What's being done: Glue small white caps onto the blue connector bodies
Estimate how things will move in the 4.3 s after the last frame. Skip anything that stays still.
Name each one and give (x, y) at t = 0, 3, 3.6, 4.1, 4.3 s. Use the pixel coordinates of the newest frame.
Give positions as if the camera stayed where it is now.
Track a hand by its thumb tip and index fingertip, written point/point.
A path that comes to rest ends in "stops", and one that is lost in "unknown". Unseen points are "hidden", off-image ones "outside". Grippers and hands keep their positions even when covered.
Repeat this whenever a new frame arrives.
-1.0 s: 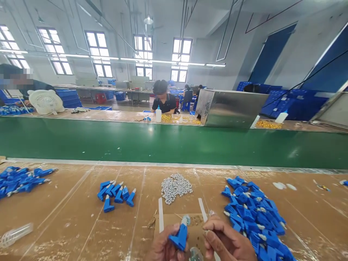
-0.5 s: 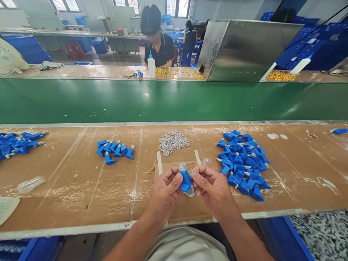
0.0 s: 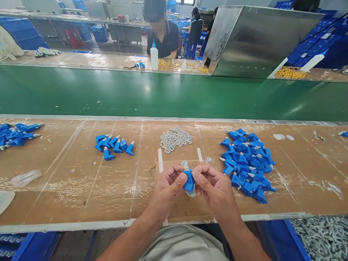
blue connector body with white tip: (188, 180) (96, 149) stops
blue connector body with white tip: hidden (243, 122) (198, 178) (170, 166) (168, 166)
left hand: (187, 174)/(188, 174) (186, 172)/(192, 175) (200, 172)/(204, 175) (167, 160)/(172, 162) (167, 161)/(171, 162)
right hand: (194, 173)/(192, 177) (245, 125)/(236, 122) (226, 160)/(216, 158) (195, 183)/(195, 184) (193, 182)/(194, 187)

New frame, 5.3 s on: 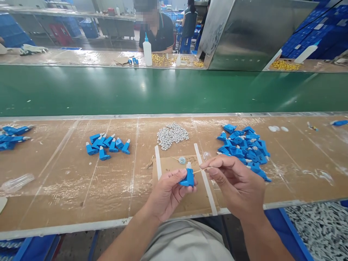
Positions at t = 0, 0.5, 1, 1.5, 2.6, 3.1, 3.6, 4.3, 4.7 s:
blue connector body with white tip: (188, 178) (187, 177) (187, 177) (173, 169) (155, 175) (163, 181) (177, 191) (197, 177) (197, 178)
small white cap: hidden hidden hidden hidden hidden hidden hidden (210, 170) (203, 170)
left hand: (187, 170)/(194, 176) (186, 169)/(193, 176) (186, 168)/(190, 177) (173, 164)/(176, 167) (155, 169)/(157, 171) unknown
right hand: (210, 169)/(208, 169) (205, 168)/(203, 169) (206, 172)/(201, 174) (206, 169)/(205, 172) (186, 140)/(186, 143) unknown

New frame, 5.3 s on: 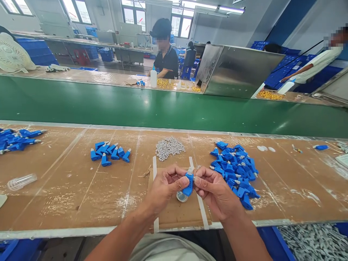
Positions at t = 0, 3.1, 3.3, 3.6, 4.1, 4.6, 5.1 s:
blue connector body with white tip: (188, 184) (89, 152) stops
blue connector body with white tip: hidden (220, 140) (217, 135) (187, 173) (164, 179) (168, 183) (181, 193)
thin wooden glue stick: hidden hidden hidden hidden hidden (188, 192) (191, 185)
right hand: (195, 179)/(199, 182) (216, 138)/(218, 135) (214, 139)/(213, 138) (189, 180)/(193, 170) (186, 189)/(185, 192) (193, 188)/(192, 190) (200, 185)/(199, 184)

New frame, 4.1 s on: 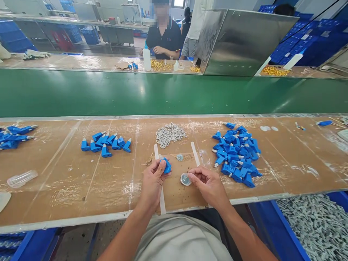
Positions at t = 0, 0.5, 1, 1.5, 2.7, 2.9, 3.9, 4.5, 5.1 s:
blue connector body with white tip: (166, 166) (170, 170) (184, 178) (184, 179) (161, 173) (162, 173) (181, 167) (180, 168) (128, 154)
thin wooden glue stick: hidden (191, 176) (194, 170) (190, 169) (173, 158) hidden hidden hidden hidden
small white cap: hidden hidden hidden hidden hidden (165, 145) (185, 159) hidden hidden
left hand: (168, 161)/(169, 160) (169, 164)/(176, 164) (183, 170)/(192, 175) (182, 170)/(191, 176) (159, 166)/(166, 165) (159, 165)/(167, 166) (180, 158)/(182, 159) (179, 162)/(180, 162) (134, 155)/(133, 154)
right hand: (189, 174)/(188, 177) (196, 172)/(194, 174) (204, 169)/(203, 169) (197, 169)/(195, 170) (169, 145)/(167, 149) (167, 146)/(167, 151) (187, 158)/(185, 163) (185, 162)/(187, 166) (199, 162)/(204, 169)

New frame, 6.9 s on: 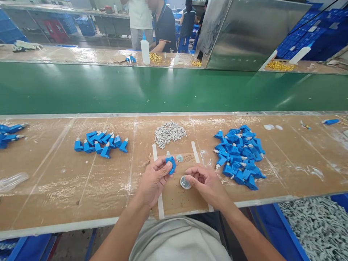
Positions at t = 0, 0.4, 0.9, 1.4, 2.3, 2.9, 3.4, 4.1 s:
blue connector body with white tip: (171, 165) (168, 165) (183, 176) (183, 177) (175, 176) (163, 169) (155, 165) (159, 167)
thin wooden glue stick: hidden (187, 180) (194, 167) (188, 168) (192, 176) hidden hidden (181, 153)
small white cap: hidden hidden hidden hidden hidden hidden (183, 135) (184, 146)
left hand: (172, 163)/(175, 159) (166, 160)/(172, 160) (180, 168)/(189, 172) (180, 170)/(190, 174) (173, 171)/(182, 172) (159, 167)/(169, 167) (152, 163)/(158, 161) (156, 163)/(164, 161)
right hand: (187, 176)/(186, 176) (189, 178)/(187, 181) (205, 164)/(203, 165) (197, 166)/(194, 168) (200, 173)/(198, 175) (198, 136)/(199, 137) (186, 135)/(186, 139) (183, 144)/(183, 145)

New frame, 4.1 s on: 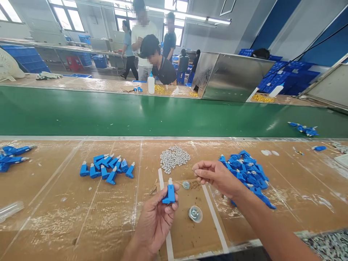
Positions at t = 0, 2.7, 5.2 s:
blue connector body with white tip: (170, 194) (85, 174) hidden
small bunch of blue connectors: (108, 167) (110, 175) (110, 128)
left hand: (169, 190)/(176, 188) (97, 179)/(90, 167) (131, 228)/(126, 225)

